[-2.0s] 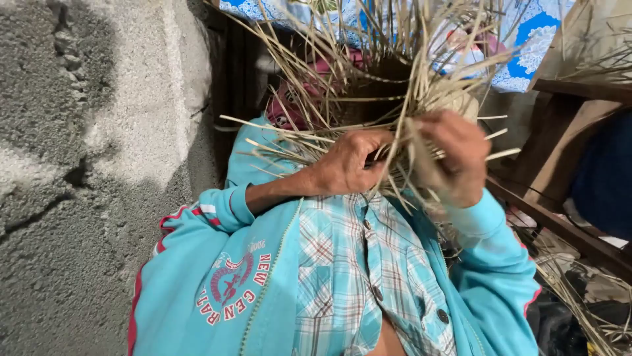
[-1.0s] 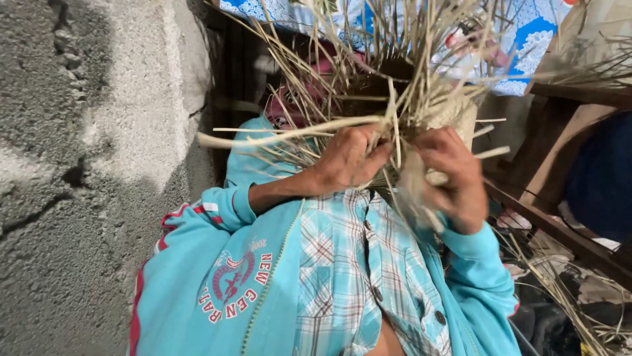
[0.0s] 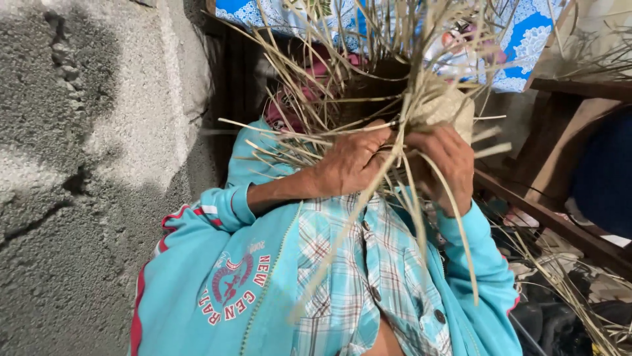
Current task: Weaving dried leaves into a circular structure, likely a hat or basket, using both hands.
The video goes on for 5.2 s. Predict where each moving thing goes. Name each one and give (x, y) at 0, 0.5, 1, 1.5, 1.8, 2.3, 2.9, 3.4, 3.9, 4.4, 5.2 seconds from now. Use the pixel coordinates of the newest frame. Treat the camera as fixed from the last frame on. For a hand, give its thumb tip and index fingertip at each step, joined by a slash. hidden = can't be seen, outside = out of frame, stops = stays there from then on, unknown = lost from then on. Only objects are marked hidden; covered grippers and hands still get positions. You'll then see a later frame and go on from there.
partly woven dried-leaf basket with loose strands: (403, 115) (402, 120) (405, 116) (404, 118) (406, 119) (398, 124) (400, 115) (407, 107) (400, 109) (390, 113) (393, 116)
left hand: (395, 152)/(390, 156) (382, 137)/(373, 142) (398, 135)/(391, 145) (397, 120)/(370, 138) (390, 127)/(386, 132) (388, 144)/(400, 144) (405, 124)/(396, 134) (388, 131)/(382, 109) (399, 141)/(388, 126) (383, 138)/(373, 130) (384, 140)/(383, 112)
right hand: (402, 160)/(400, 143) (430, 151)/(428, 143) (398, 138)/(402, 126) (433, 144)/(431, 131) (376, 217)/(362, 190) (502, 188)/(440, 167) (401, 129)/(394, 115) (403, 126)/(388, 114) (396, 133)/(386, 115) (380, 145)/(381, 132) (517, 226)/(526, 214)

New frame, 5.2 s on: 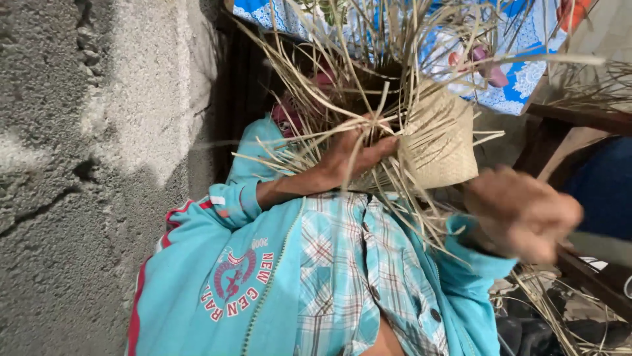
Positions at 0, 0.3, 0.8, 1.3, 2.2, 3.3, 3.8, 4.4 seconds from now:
left hand: (390, 149)/(390, 122) (377, 154)/(368, 148) (372, 165)/(371, 156) (375, 148)/(368, 145) (364, 162)/(368, 156) (373, 152)/(369, 159) (375, 150)/(376, 156) (379, 159)/(377, 161)
right hand: (515, 241)/(526, 230) (452, 169)/(450, 168) (453, 145)/(466, 144) (391, 167)/(395, 158) (377, 153)/(367, 143) (412, 141)/(413, 142) (399, 152)/(396, 145) (385, 147)/(379, 149)

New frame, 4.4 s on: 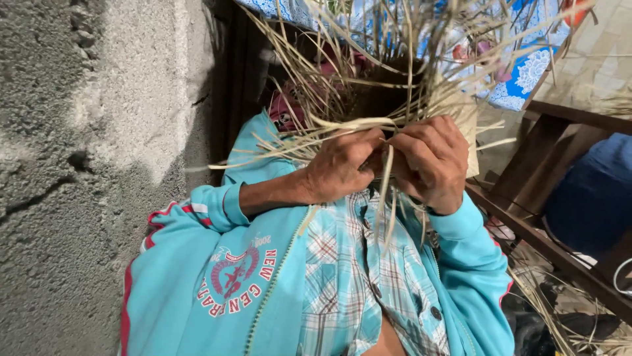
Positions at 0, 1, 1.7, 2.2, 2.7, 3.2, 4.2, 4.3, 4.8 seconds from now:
partly woven dried-leaf basket with loose strands: (403, 117) (404, 121) (402, 122) (403, 123) (408, 123) (405, 121) (415, 119) (427, 121) (445, 121)
left hand: (386, 155)/(384, 156) (384, 138)/(381, 143) (390, 149)/(385, 145) (395, 151)/(388, 152) (401, 162)/(399, 152) (391, 152)/(385, 164) (421, 145)/(423, 140) (439, 147)/(446, 145) (436, 151)/(435, 155)
right hand: (394, 142)/(388, 144) (395, 158)/(393, 153) (388, 163)/(394, 160) (386, 169)/(394, 165) (409, 160)/(409, 164) (414, 147)/(410, 137) (417, 162)/(423, 155) (432, 163)/(434, 159) (439, 157)/(440, 165)

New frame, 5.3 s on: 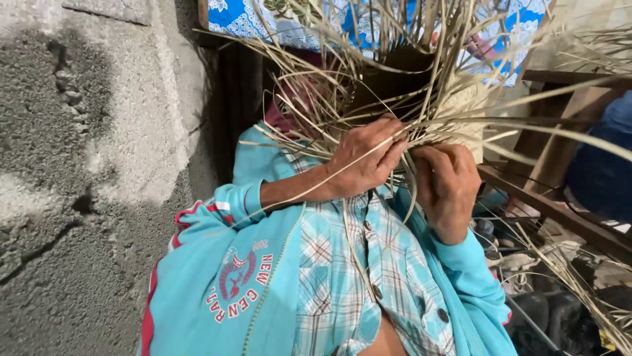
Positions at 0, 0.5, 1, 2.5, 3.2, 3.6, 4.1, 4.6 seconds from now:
partly woven dried-leaf basket with loose strands: (410, 111) (414, 113) (407, 110) (420, 118) (413, 116) (419, 129) (415, 114) (420, 100)
left hand: (406, 141)/(407, 139) (411, 150)/(414, 146) (405, 136)/(406, 145) (427, 155)/(424, 153) (416, 145)/(421, 149) (433, 168)/(431, 171) (418, 137)/(409, 144) (407, 118)/(405, 121)
right hand: (422, 156)/(417, 151) (422, 141)/(415, 151) (423, 160)/(415, 162) (424, 152)/(436, 156) (428, 153)/(429, 153) (456, 216)/(455, 228) (425, 146)/(424, 135) (414, 122)/(414, 107)

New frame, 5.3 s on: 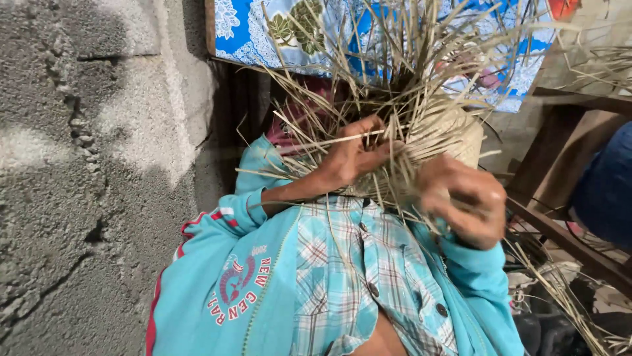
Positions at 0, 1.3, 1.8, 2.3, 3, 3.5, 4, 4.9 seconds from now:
partly woven dried-leaf basket with loose strands: (407, 136) (389, 136) (393, 141) (395, 144) (397, 145) (395, 146) (396, 141) (402, 144)
left hand: (396, 130)/(390, 138) (331, 167)/(348, 138) (358, 163)/(357, 160) (368, 179)/(368, 171) (376, 172)/(370, 179) (375, 166)/(355, 179) (379, 165)/(377, 167) (388, 164)/(376, 173)
right hand: (423, 211)/(422, 207) (374, 165)/(376, 137) (376, 170)/(372, 148) (368, 168)/(371, 165) (397, 172)/(400, 178) (466, 139)/(475, 158) (375, 164)/(382, 157) (385, 183)/(397, 179)

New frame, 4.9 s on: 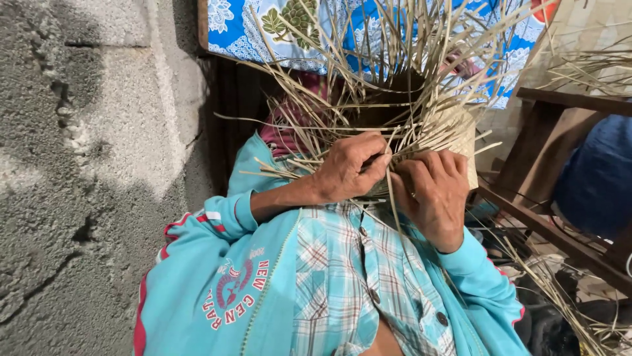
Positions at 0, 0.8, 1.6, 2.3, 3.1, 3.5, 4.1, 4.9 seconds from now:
left hand: (390, 154)/(378, 163) (397, 162)/(391, 173) (391, 148)/(392, 154) (399, 153)/(397, 156) (403, 162)/(403, 163) (406, 159)/(403, 163) (406, 160)/(405, 165) (402, 150)/(406, 150)
right hand: (386, 174)/(398, 169) (417, 158)/(407, 154) (401, 168)/(397, 165) (410, 169)/(409, 162) (407, 181)/(424, 171) (410, 183)/(407, 172) (424, 143)/(420, 137) (416, 169)/(417, 156)

